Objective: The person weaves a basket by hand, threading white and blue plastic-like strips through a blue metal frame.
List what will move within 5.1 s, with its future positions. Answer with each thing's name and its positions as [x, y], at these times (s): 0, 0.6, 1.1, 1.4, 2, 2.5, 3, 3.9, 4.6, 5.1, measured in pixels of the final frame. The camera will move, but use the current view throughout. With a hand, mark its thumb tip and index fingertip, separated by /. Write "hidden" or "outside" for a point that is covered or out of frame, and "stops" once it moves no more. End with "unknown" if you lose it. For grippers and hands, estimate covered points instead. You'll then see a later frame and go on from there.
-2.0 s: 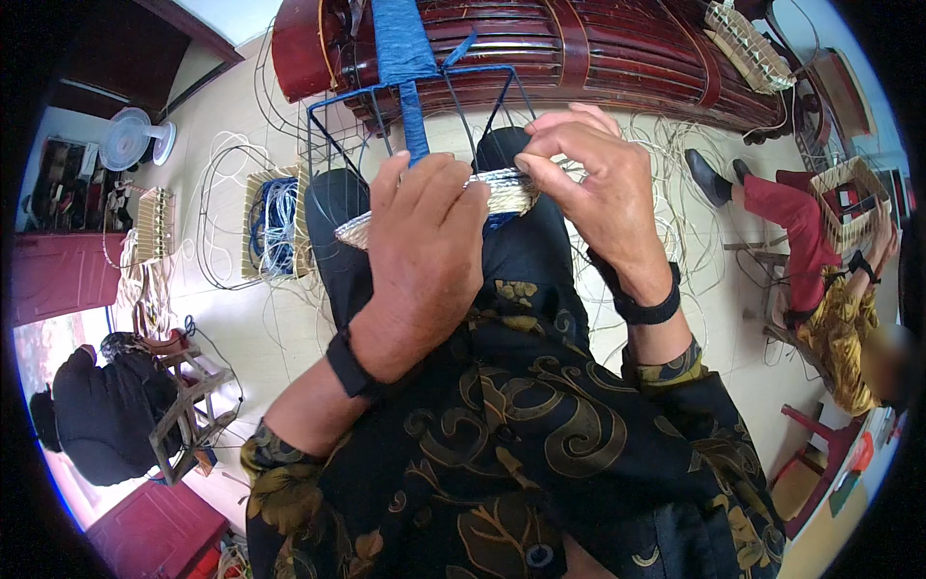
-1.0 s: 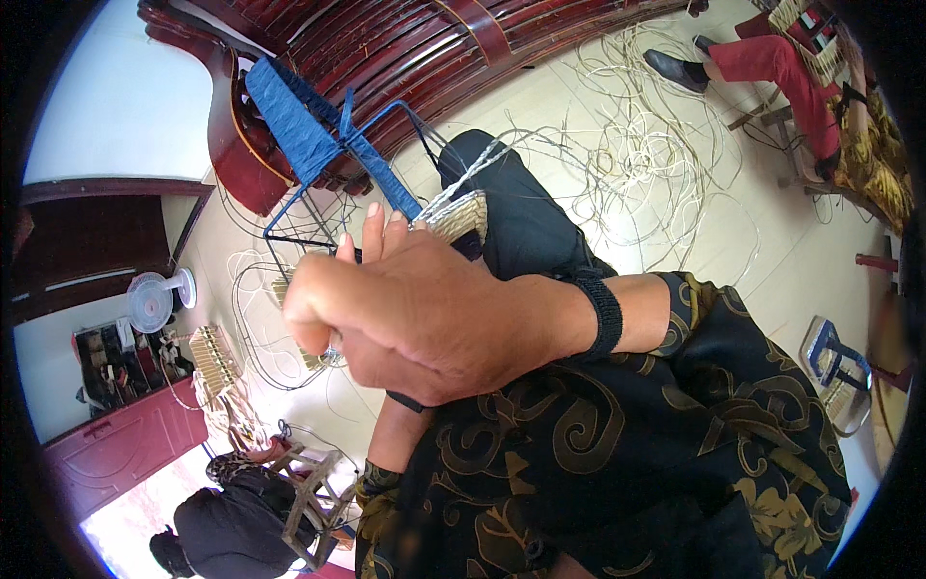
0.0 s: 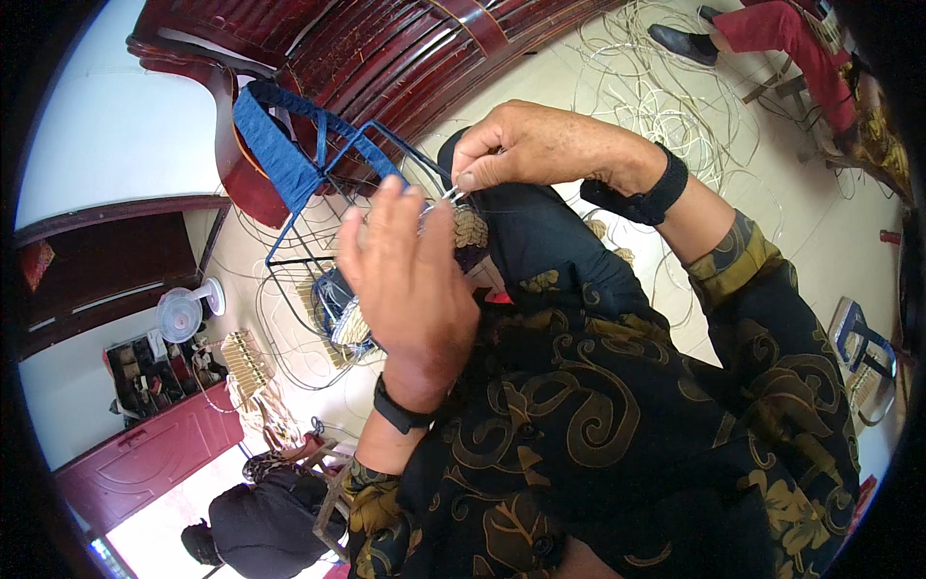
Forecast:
twisted white weaving strands: [449, 195] [455, 223] [461, 209] [471, 201] [463, 197] [445, 211] [431, 228] [437, 225] [464, 196] [458, 193]
left hand: [450, 222]/[450, 191] [441, 227]/[447, 223] [449, 222]/[454, 215] [470, 209]/[469, 203] [465, 197]/[466, 196] [431, 199]/[425, 211] [414, 192]/[407, 205] [417, 205]/[413, 203] [462, 220]/[461, 192] [474, 211]/[469, 183]
right hand: [469, 173]/[479, 173] [484, 209]/[480, 204] [504, 212]/[502, 189] [515, 214]/[531, 200] [487, 177]/[484, 174] [472, 194]/[469, 185] [460, 210]/[440, 204] [470, 212]/[458, 206] [465, 161]/[461, 149] [492, 103]/[444, 94]

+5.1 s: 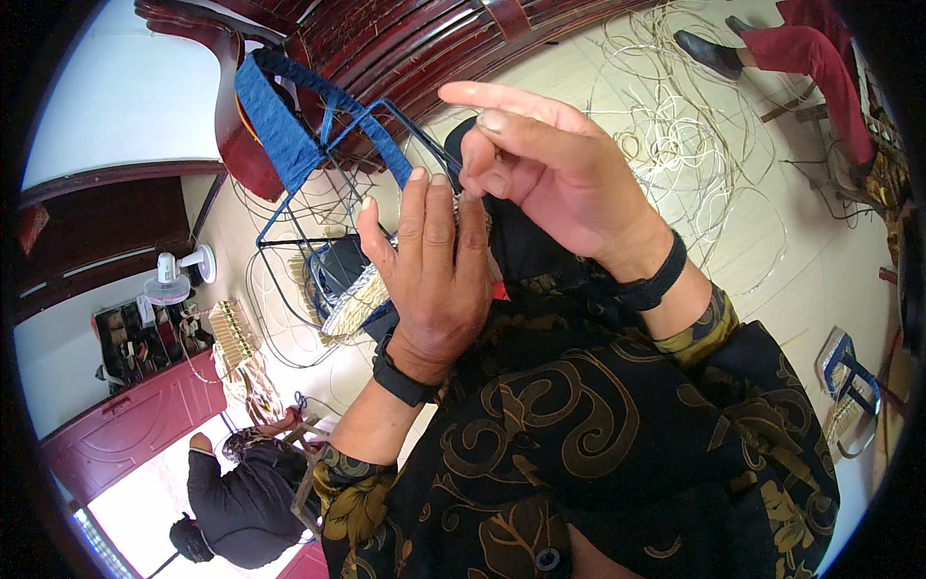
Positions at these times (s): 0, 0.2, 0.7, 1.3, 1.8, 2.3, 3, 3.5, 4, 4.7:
blue and cream woven basket with metal frame: [379, 214] [379, 210] [351, 199] [377, 207] [385, 227] [437, 247] [460, 234] [482, 213] [478, 215] [488, 197]
twisted white weaving strands: [463, 195] [480, 180] [503, 152] [510, 153] [525, 164] [445, 178] [432, 155] [461, 158] [457, 164] [522, 233]
left hand: [476, 213]/[475, 183] [476, 211]/[477, 182] [486, 223]/[474, 172] [489, 170]/[482, 140] [497, 172]/[493, 174] [377, 233]/[372, 227] [365, 232]/[367, 213] [406, 229]/[409, 216] [423, 236]/[411, 215] [470, 240]/[471, 226]
right hand: [516, 105]/[460, 84] [548, 112]/[483, 104] [420, 248]/[414, 224] [583, 112]/[573, 83] [519, 212]/[501, 171] [536, 217]/[493, 184] [521, 203]/[473, 171] [535, 186]/[495, 168] [511, 154]/[519, 144] [584, 287]/[574, 273]

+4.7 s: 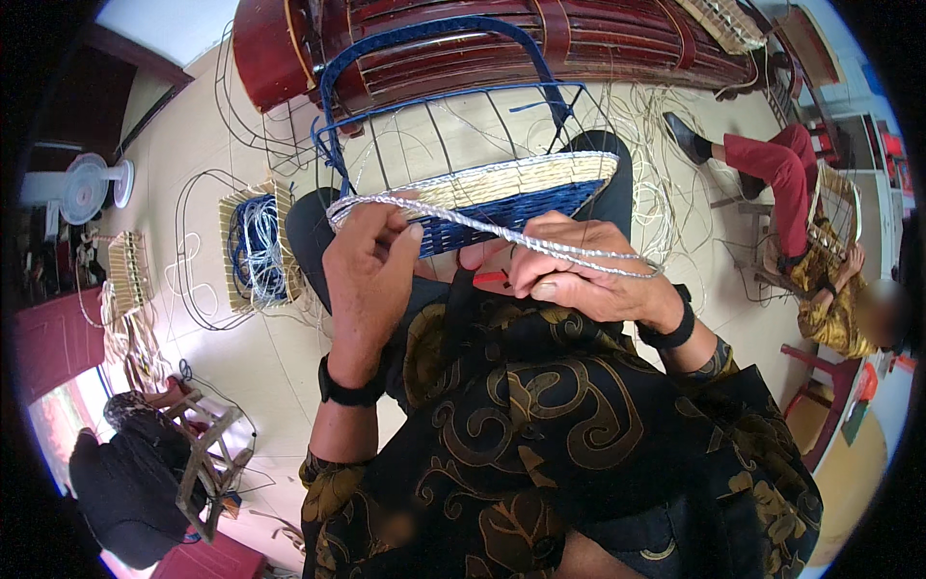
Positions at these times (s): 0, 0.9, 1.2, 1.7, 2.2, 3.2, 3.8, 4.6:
blue and cream woven basket with metal frame: [470, 181] [467, 170] [478, 168] [460, 181] [460, 181] [460, 181] [460, 181] [452, 200]
twisted white weaving strands: [485, 227] [467, 83] [478, 100] [492, 114] [484, 152] [476, 150] [456, 124] [418, 154]
left hand: [419, 225]/[424, 211] [432, 132]/[461, 96] [457, 174]/[467, 164] [474, 302]/[499, 271] [437, 323]/[449, 313] [421, 304]/[436, 292] [322, 210]/[323, 188] [407, 188]/[393, 186]
right hand: [547, 287]/[534, 274] [576, 108]/[563, 87] [574, 134]/[559, 110] [568, 192]/[581, 196] [576, 194]/[571, 188] [596, 237]/[588, 238] [724, 169]/[719, 144] [457, 126]/[456, 117]

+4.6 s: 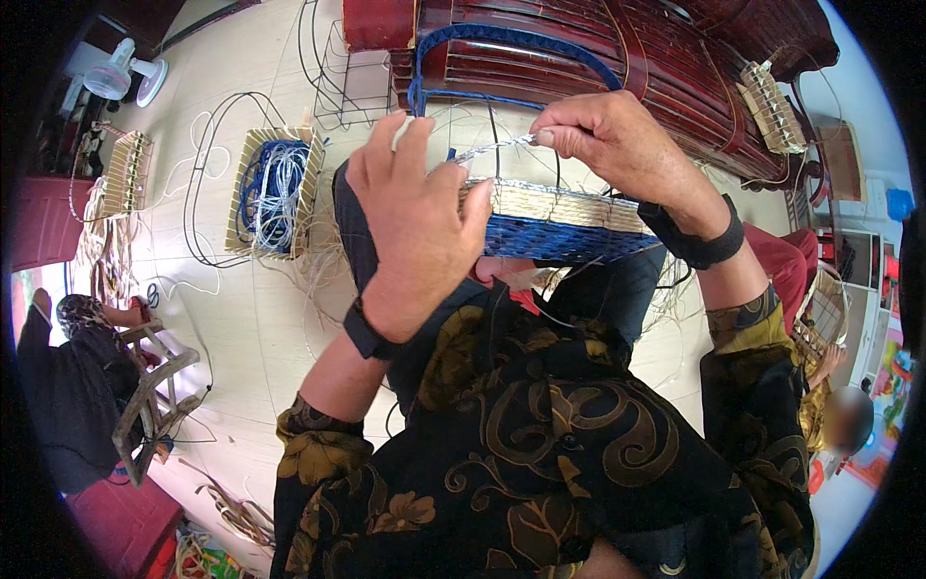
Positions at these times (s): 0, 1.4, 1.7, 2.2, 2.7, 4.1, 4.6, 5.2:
blue and cream woven basket with metal frame: [528, 200] [538, 210] [540, 210] [536, 213] [539, 213] [534, 209] [547, 209] [542, 209]
twisted white weaving strands: [499, 145] [514, 178] [503, 171] [512, 178] [515, 187] [518, 191] [544, 190] [528, 192]
left hand: [475, 173]/[464, 166] [447, 180]/[454, 163] [442, 180]/[449, 162] [440, 126]/[461, 105] [477, 169]/[482, 173] [477, 150]/[499, 139] [499, 154]/[528, 139] [494, 174]/[502, 166]
right hand: [548, 134]/[543, 124] [589, 181]/[584, 172] [562, 160]/[553, 181] [555, 162]/[531, 178] [558, 175]/[553, 167] [568, 186]/[563, 178] [591, 180]/[596, 178] [563, 185]/[572, 182]

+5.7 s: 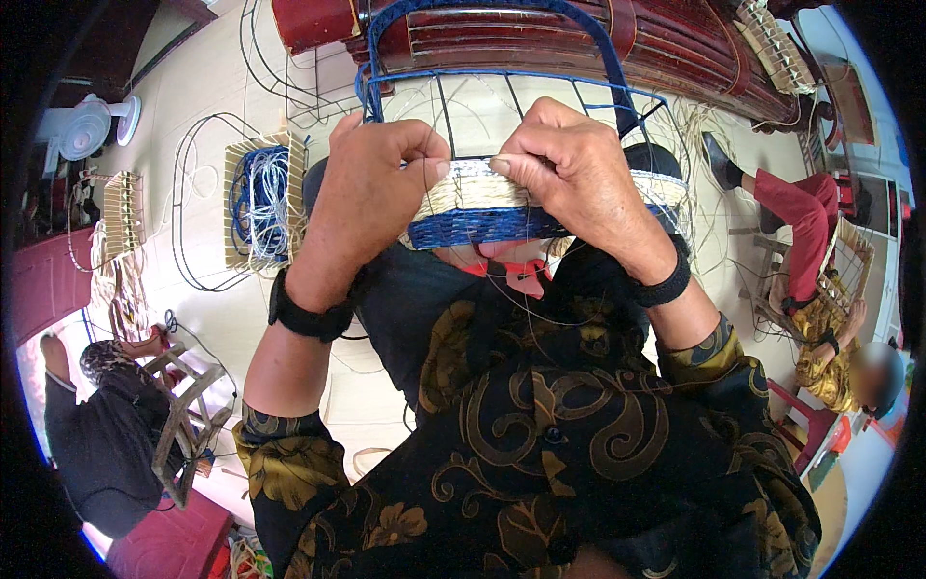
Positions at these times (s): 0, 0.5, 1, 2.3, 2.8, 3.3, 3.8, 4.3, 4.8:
blue and cream woven basket with metal frame: [506, 181] [502, 183] [502, 182] [500, 185] [498, 188] [497, 177] [498, 167] [494, 163] [487, 172]
twisted white weaving strands: [472, 166] [462, 167] [470, 171] [464, 176] [466, 176] [464, 166] [496, 155] stops
left hand: [447, 151]/[442, 154] [438, 153]/[437, 154] [443, 183]/[464, 148] [450, 132]/[438, 136] [439, 112]/[425, 121] [453, 159]/[459, 152] [440, 152]/[442, 143] [413, 175]/[410, 161] [343, 319]/[364, 323]
right hand: [511, 152]/[523, 147] [493, 153]/[500, 146] [492, 156]/[501, 150] [498, 168]/[472, 145] [504, 165]/[492, 155] [507, 165]/[510, 156] [454, 251]/[473, 246] [494, 338]/[484, 313] [514, 228]/[512, 217]

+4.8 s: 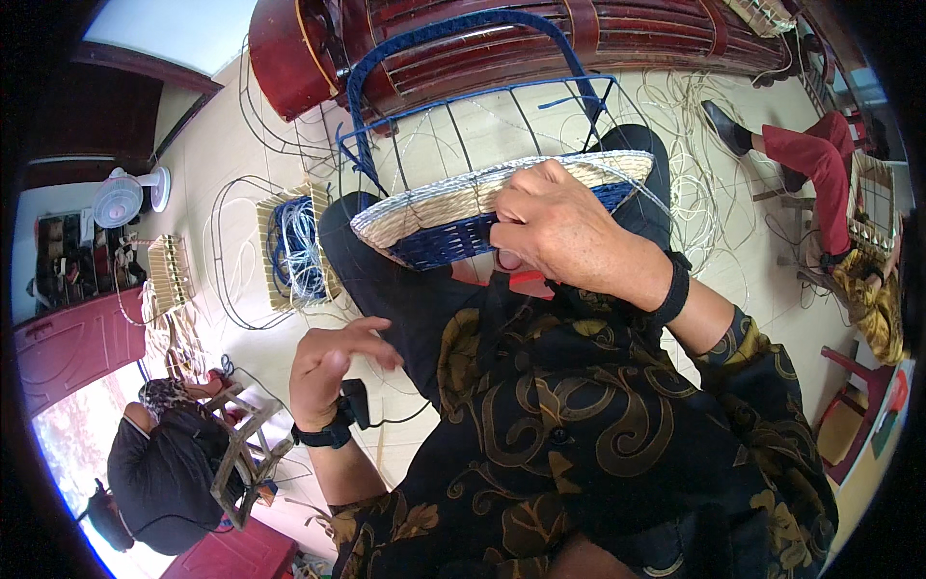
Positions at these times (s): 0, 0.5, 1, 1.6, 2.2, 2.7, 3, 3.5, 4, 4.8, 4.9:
blue and cream woven basket with metal frame: [485, 191] [487, 191] [498, 195] [503, 201] [510, 200] [521, 196] [525, 194] [509, 194] [499, 189] [500, 199] [500, 200]
twisted white weaving strands: [480, 177] [472, 181] [496, 179] [499, 185] [511, 181] [551, 171] [555, 169] [498, 177] [485, 174] [477, 185] [478, 186]
left hand: [366, 341]/[390, 345] [425, 192]/[436, 169] [475, 171]/[475, 175] [474, 173]/[473, 179] [487, 172]/[491, 172] [539, 194]/[548, 171] [539, 181]/[543, 167] [480, 145]/[478, 151] [333, 73]/[359, 82] [456, 148]/[451, 155] [458, 152]/[451, 159]
right hand: [521, 239]/[516, 228] [511, 161]/[504, 145] [531, 156]/[530, 162] [537, 149]/[548, 155] [553, 155]/[545, 154] [581, 155]/[572, 148] [579, 151]/[569, 144] [538, 156]/[539, 155] [524, 152]/[521, 149] [520, 166]/[499, 158] [523, 167]/[503, 163]

